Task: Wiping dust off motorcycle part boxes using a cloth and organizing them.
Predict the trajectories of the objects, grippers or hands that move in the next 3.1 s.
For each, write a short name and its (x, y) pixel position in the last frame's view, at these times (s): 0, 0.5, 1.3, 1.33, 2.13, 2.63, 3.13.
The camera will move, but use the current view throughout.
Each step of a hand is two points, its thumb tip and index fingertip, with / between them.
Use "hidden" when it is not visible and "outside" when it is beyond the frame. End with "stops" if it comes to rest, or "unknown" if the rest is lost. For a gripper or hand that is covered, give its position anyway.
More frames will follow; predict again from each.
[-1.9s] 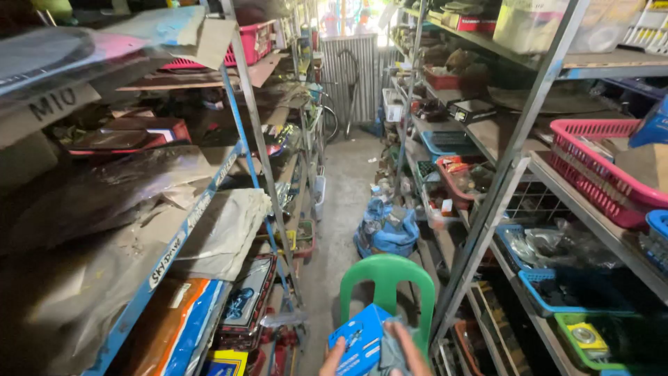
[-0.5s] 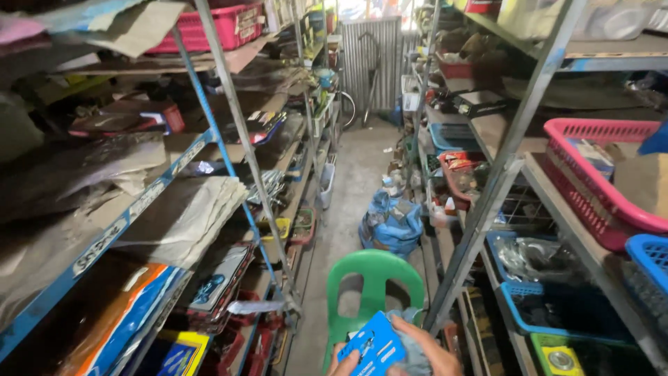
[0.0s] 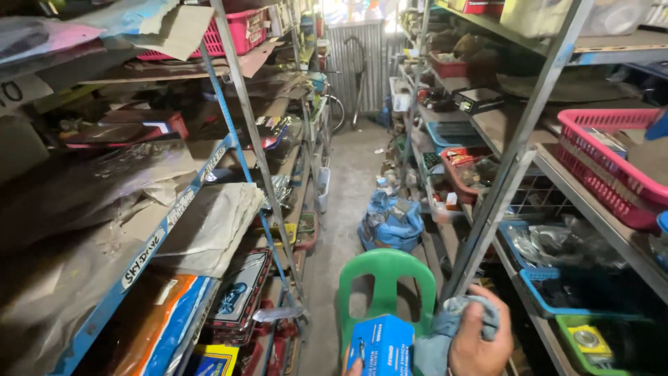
small blue parts box: hidden hidden (399, 330) (400, 335) hidden hidden (392, 347)
grey-blue cloth: (451, 332) (418, 365) (441, 328) (445, 321) (398, 328) (394, 344) (418, 333)
right hand: (464, 306)/(467, 290) (412, 365)/(412, 331) (437, 352)/(428, 326) (437, 352)/(431, 319) (394, 354)/(395, 316) (387, 362)/(395, 327) (418, 351)/(421, 318)

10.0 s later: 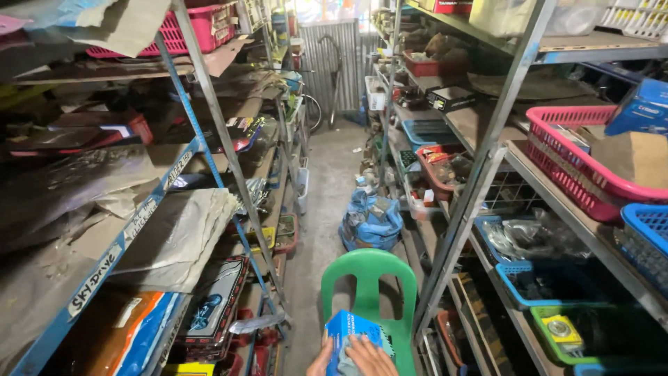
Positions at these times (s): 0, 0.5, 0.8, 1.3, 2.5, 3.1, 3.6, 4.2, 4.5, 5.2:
small blue parts box: (361, 347) (364, 350) (379, 355) (354, 355) (352, 366) (371, 338) (352, 336) (310, 328) (316, 344) (354, 337)
grey-blue cloth: (353, 359) (385, 362) (415, 328) (383, 327) (395, 364) (409, 342) (387, 349) (340, 326) (345, 352) (380, 349)
right hand: (354, 369)/(349, 348) (393, 369)/(382, 350) (409, 335)/(406, 307) (376, 356)/(368, 323) (388, 362)/(380, 346) (412, 373)/(402, 328) (390, 364)/(380, 320) outside/(327, 341) (340, 372)/(336, 326) (372, 355)/(367, 314)

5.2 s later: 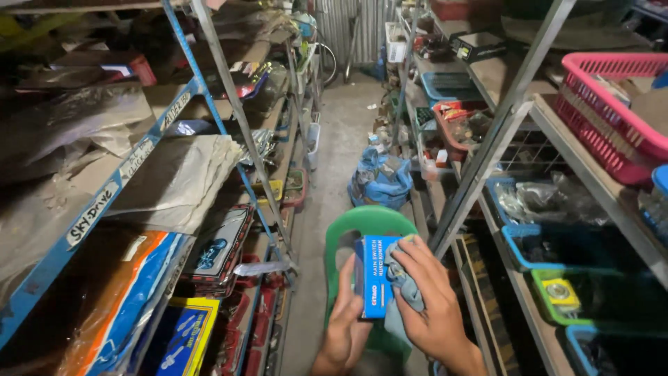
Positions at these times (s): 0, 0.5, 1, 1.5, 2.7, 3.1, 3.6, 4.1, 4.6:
small blue parts box: (378, 276) (417, 264) (395, 279) (329, 291) (368, 290) (395, 297) (353, 280) (322, 274) (327, 276)
grey-blue cloth: (405, 288) (416, 306) (410, 324) (346, 288) (394, 323) (440, 297) (384, 268) (363, 280) (351, 275)
left hand: (361, 301)/(358, 253) (394, 296)/(390, 260) (376, 297)/(370, 261) (319, 298)/(325, 264) (340, 298)/(365, 280) (386, 310)/(398, 280) (348, 288)/(368, 273) (303, 280)/(330, 271) (312, 283)/(338, 273)
right hand: (396, 293)/(394, 255) (423, 323)/(406, 280) (410, 331)/(398, 294) (339, 308)/(336, 264) (396, 340)/(384, 308) (443, 310)/(431, 284) (378, 310)/(370, 277) (320, 321)/(314, 292) (345, 308)/(343, 271)

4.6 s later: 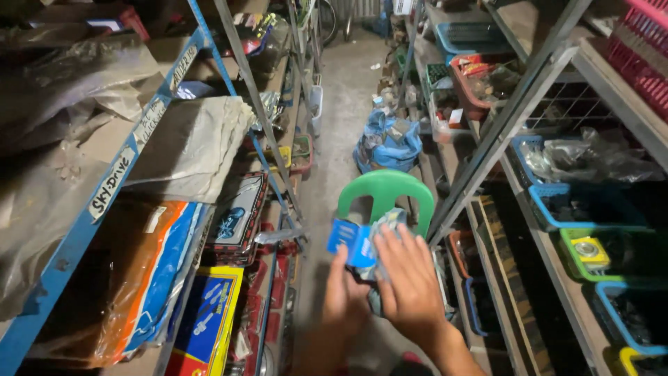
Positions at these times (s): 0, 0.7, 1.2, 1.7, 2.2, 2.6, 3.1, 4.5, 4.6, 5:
small blue parts box: (354, 244) (420, 237) (410, 254) (360, 259) (348, 268) (366, 266) (401, 242) (335, 252) (340, 243) (340, 266)
grey-blue cloth: (386, 242) (469, 261) (466, 273) (384, 279) (356, 273) (386, 280) (456, 300) (358, 251) (360, 268) (365, 291)
left hand: (340, 252)/(365, 241) (424, 260)/(389, 235) (404, 272)/(374, 242) (364, 271)/(347, 238) (333, 262)/(338, 239) (360, 254)/(362, 232) (383, 247)/(388, 229) (338, 285)/(360, 274) (335, 284)/(357, 272) (316, 262)/(349, 243)
right hand: (380, 276)/(378, 239) (474, 276)/(475, 243) (473, 300)/(470, 270) (391, 281)/(376, 237) (361, 289)/(352, 247) (393, 279)/(380, 239) (475, 294)/(453, 263) (338, 300)/(323, 263) (339, 321)/(320, 284) (362, 286)/(353, 247)

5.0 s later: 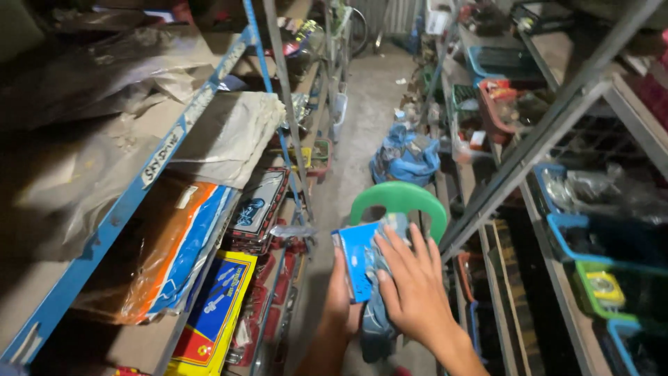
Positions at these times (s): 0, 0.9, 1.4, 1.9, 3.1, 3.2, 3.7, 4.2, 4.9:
small blue parts box: (359, 261) (413, 281) (384, 259) (373, 263) (412, 261) (405, 257) (366, 255) (372, 244) (420, 259)
grey-blue cloth: (384, 284) (453, 287) (409, 310) (393, 304) (446, 251) (430, 257) (394, 246) (399, 255) (463, 263)
left hand: (337, 253)/(370, 241) (406, 279)/(420, 267) (368, 278)/(368, 246) (347, 253)/(375, 242) (393, 254)/(412, 242) (380, 246)/(407, 240) (356, 242)/(381, 238) (365, 255)/(371, 236) (410, 265)/(423, 260)
right hand: (382, 279)/(378, 241) (450, 292)/(437, 254) (423, 285)/(416, 256) (398, 297)/(401, 261) (434, 302)/(431, 268) (431, 294)/(423, 270) (386, 283)/(394, 249) (381, 305)/(377, 266) (457, 311)/(451, 269)

